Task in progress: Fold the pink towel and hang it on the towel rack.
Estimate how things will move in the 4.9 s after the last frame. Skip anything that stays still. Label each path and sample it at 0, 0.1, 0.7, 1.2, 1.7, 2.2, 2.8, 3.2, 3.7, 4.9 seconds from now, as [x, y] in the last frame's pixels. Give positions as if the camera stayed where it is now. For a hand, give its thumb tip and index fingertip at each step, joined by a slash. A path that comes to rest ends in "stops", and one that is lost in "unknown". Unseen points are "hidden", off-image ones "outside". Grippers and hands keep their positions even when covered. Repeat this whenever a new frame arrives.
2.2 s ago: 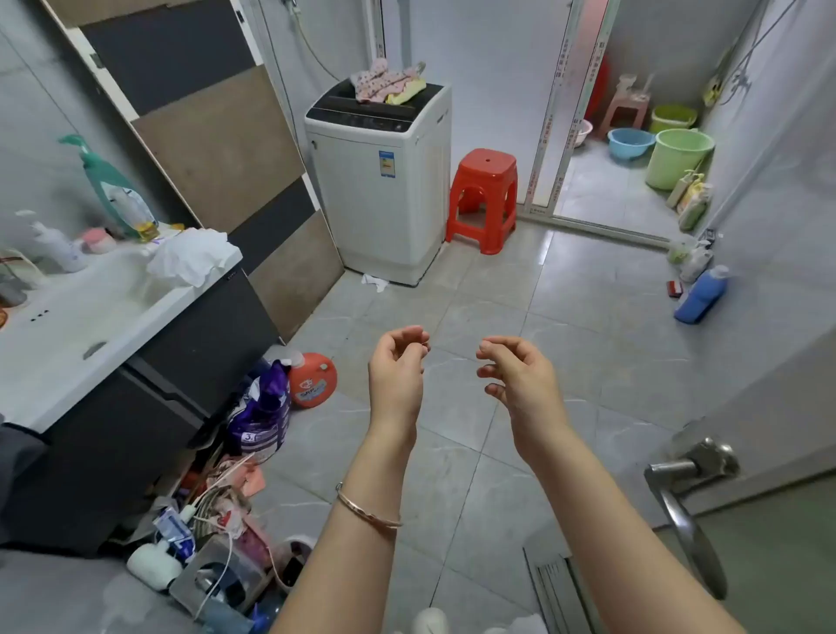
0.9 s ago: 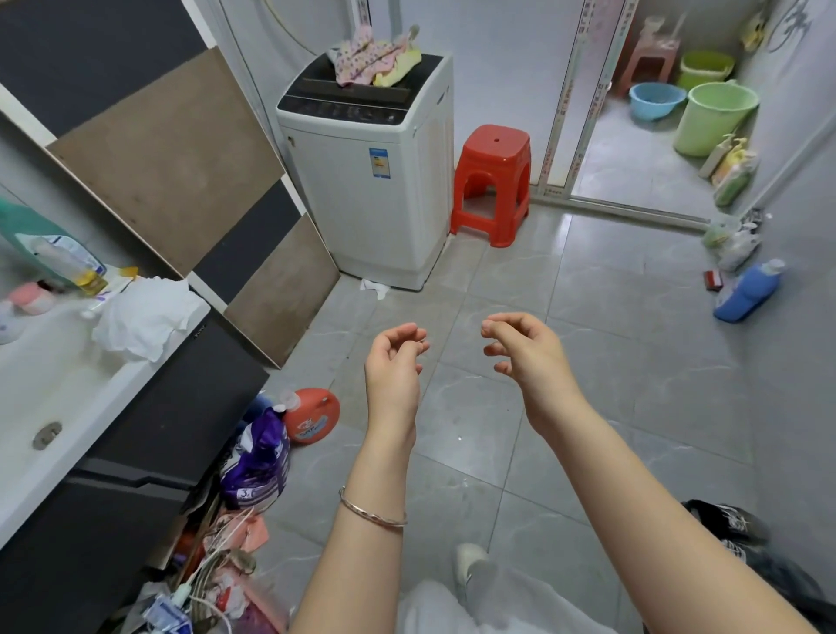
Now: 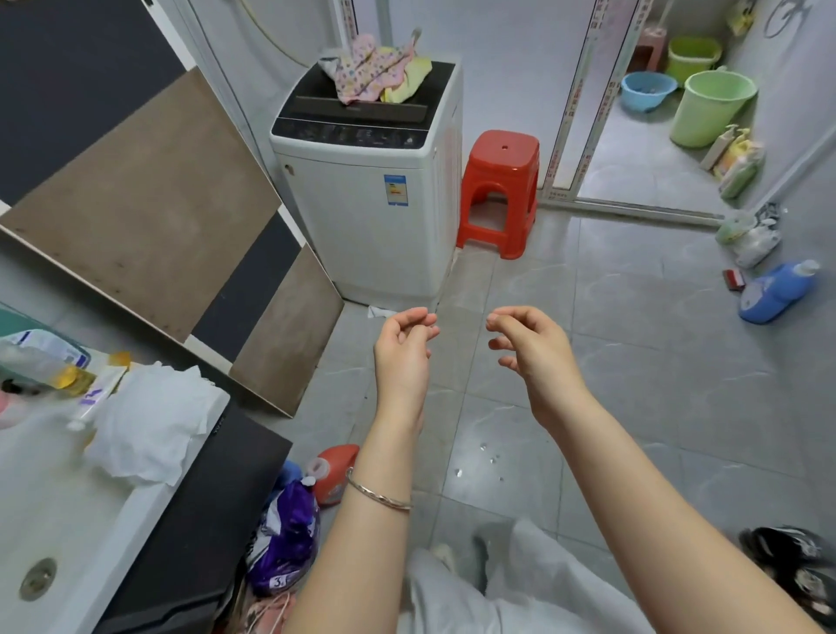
pink polka-dot towel: [370, 72] [370, 72] [370, 72] [370, 72] [370, 72] [370, 72] [370, 72] [370, 72] [370, 72] [370, 39]
left hand: [425, 328]/[429, 311] [427, 310]/[429, 293] [466, 182]/[466, 168] [464, 141]/[462, 129] [426, 83]/[427, 75] [442, 53]/[441, 48] [455, 21]/[455, 10] [419, 25]/[417, 20] [392, 44]/[391, 40] [365, 15]/[352, 15]
right hand: [489, 315]/[491, 313] [486, 296]/[487, 294] [509, 159]/[511, 157] [503, 120]/[503, 120] [457, 63]/[457, 62] [467, 35]/[465, 39] [476, 4]/[473, 10] [440, 7]/[440, 8] [409, 29]/[400, 29] outside

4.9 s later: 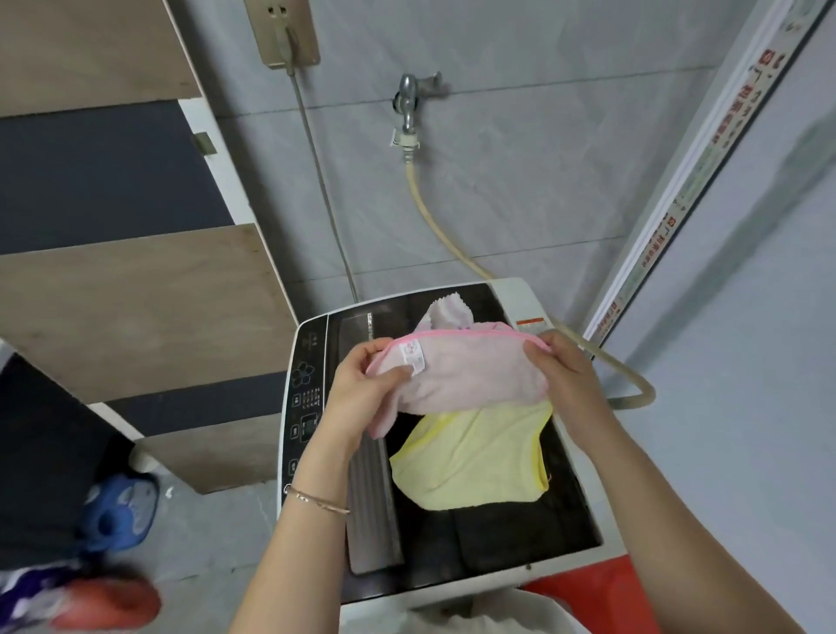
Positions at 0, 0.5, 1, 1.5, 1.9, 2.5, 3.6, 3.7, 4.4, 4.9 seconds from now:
pink polka-dot towel: [460, 371] [463, 394] [453, 390] [454, 394] [453, 360] [360, 328] [391, 404] [389, 415] [376, 447] [368, 455]
left hand: [408, 368]/[398, 344] [384, 396]/[394, 398] [381, 373]/[365, 359] [430, 423]/[407, 436] [400, 374]/[403, 377] [296, 349]/[294, 309] [345, 419]/[340, 407] [339, 434]/[334, 426] [326, 471]/[309, 470] [276, 501]/[296, 478]
right hand: [523, 344]/[524, 358] [516, 341]/[512, 346] [508, 336]/[511, 308] [487, 395]/[496, 390] [497, 325]/[496, 319] [407, 335]/[408, 320] [441, 391]/[445, 381] [435, 404]/[436, 388] [423, 423]/[419, 419] [417, 435]/[436, 410]

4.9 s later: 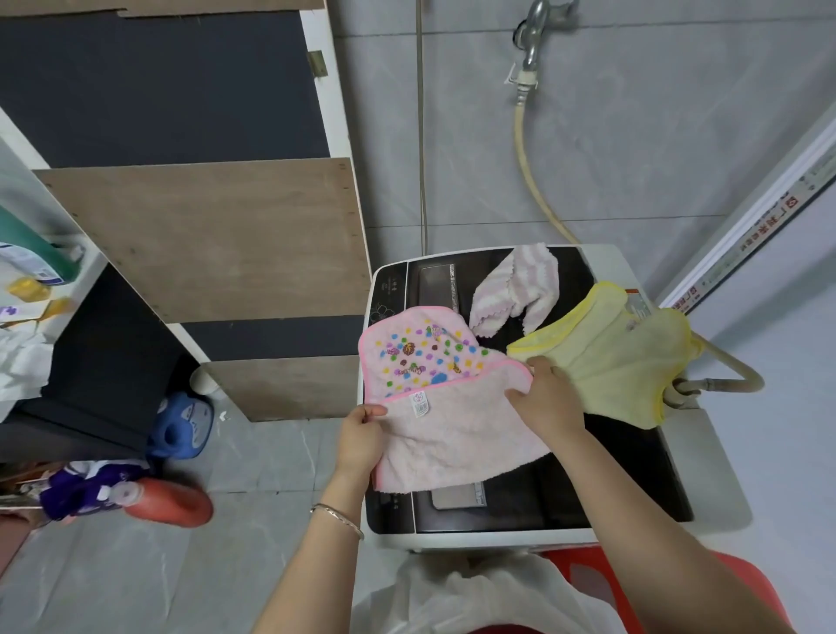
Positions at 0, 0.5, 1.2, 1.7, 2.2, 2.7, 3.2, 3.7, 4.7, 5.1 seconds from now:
pink polka-dot towel: [447, 403] [444, 405] [449, 397] [448, 390] [450, 401] [459, 423] [460, 431] [457, 435] [471, 429] [472, 433]
left hand: [368, 431]/[387, 412] [388, 383]/[360, 377] [382, 365]/[385, 357] [376, 338]/[388, 331] [375, 365]/[391, 355] [368, 435]/[394, 436] [362, 445]/[392, 451] [368, 452]/[397, 455] [453, 411]/[430, 372] [458, 412]/[432, 367]
right hand: [510, 388]/[528, 367] [474, 341]/[491, 364] [476, 342]/[478, 326] [478, 313]/[480, 310] [517, 330]/[493, 310] [540, 400]/[526, 402] [541, 415]/[528, 419] [537, 428]/[521, 436] [542, 348]/[536, 362] [500, 417]/[534, 408]

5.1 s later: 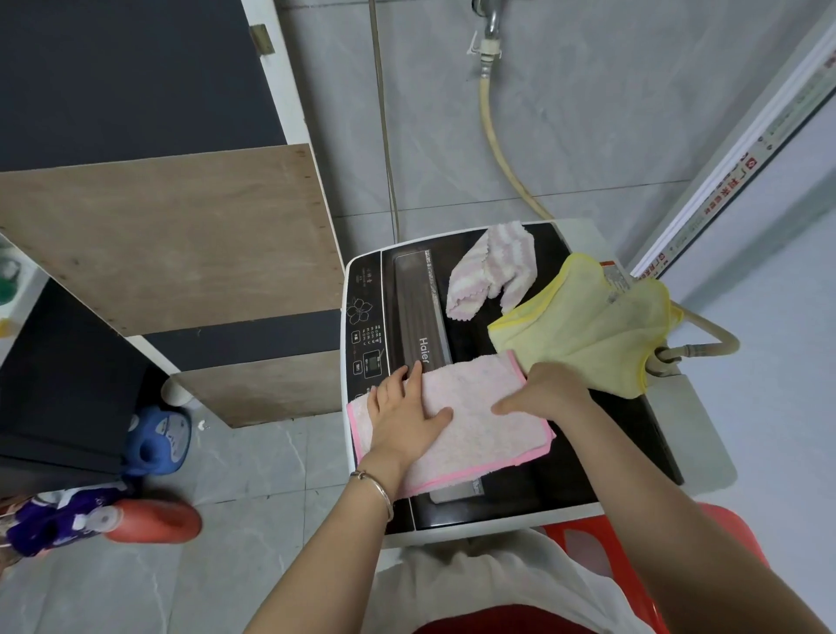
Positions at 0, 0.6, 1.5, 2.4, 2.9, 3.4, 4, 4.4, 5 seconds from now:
pink polka-dot towel: [464, 422] [459, 410] [550, 382] outside hidden hidden hidden hidden hidden
left hand: [448, 402]/[416, 359] [453, 391]/[457, 380] [533, 347]/[539, 321] outside unknown
right hand: [491, 403]/[523, 390] [499, 365]/[502, 356] [585, 362]/[609, 340] outside unknown

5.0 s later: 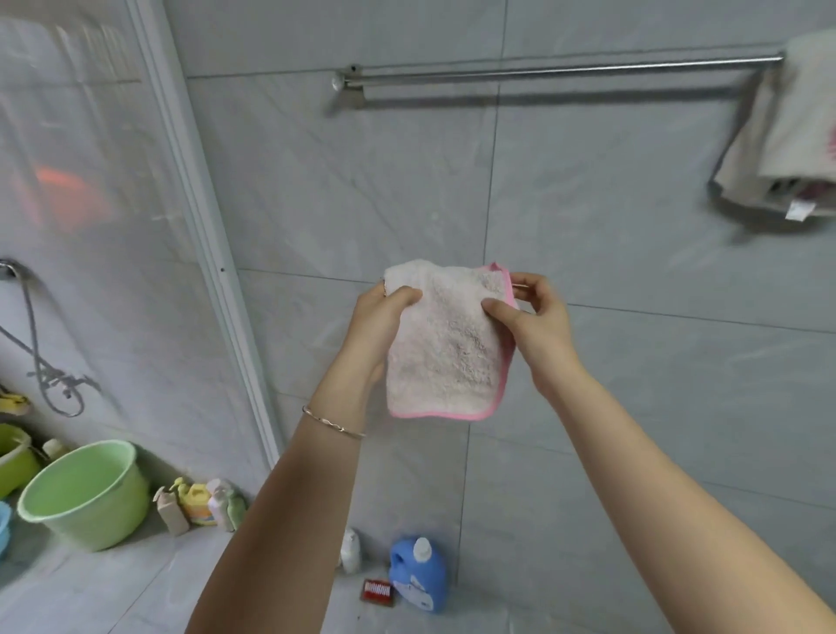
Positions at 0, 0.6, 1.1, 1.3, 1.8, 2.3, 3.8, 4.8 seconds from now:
pink polka-dot towel: [447, 340] [464, 213] [445, 136] [436, 110] [419, 108] [414, 126] [400, 112] [384, 112]
left hand: [418, 293]/[426, 287] [437, 157]/[441, 155] [411, 72]/[409, 64] [399, 49]/[378, 9] [387, 61]/[402, 40] [366, 61]/[378, 61] [371, 152]/[372, 145] [372, 122]/[368, 125]
right hand: [488, 299]/[505, 275] [502, 170]/[523, 151] [497, 78]/[500, 55] [489, 42]/[477, 8] [458, 56]/[463, 64] [412, 77]/[436, 72] [437, 110]/[448, 100] [431, 120]/[436, 109]

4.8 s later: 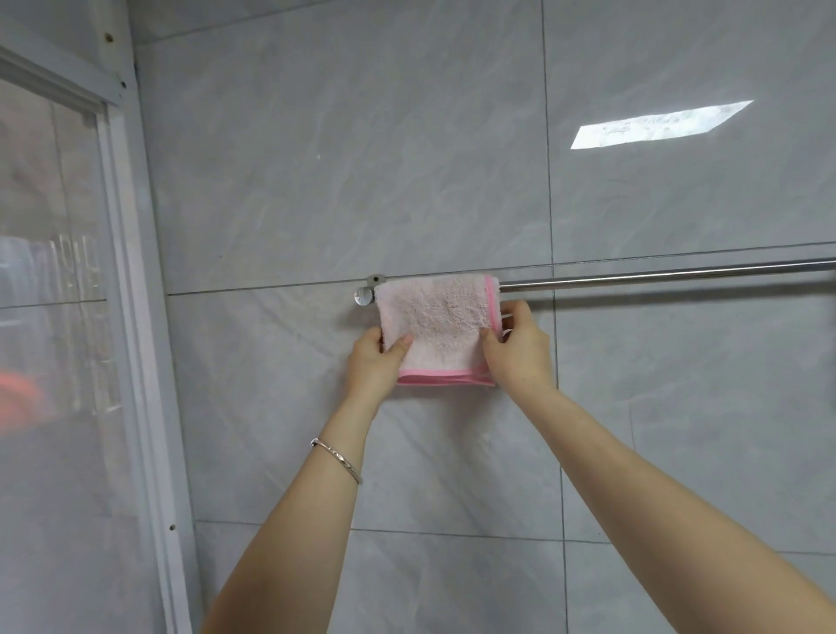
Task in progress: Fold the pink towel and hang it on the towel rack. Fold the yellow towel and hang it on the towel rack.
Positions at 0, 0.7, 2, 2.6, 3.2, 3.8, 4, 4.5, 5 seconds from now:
pink polka-dot towel: [439, 329] [440, 332] [619, 406] [619, 406] hidden hidden hidden hidden hidden
left hand: [410, 334]/[405, 338] [408, 349]/[372, 326] outside unknown
right hand: [491, 329]/[493, 315] [474, 340]/[494, 309] outside unknown

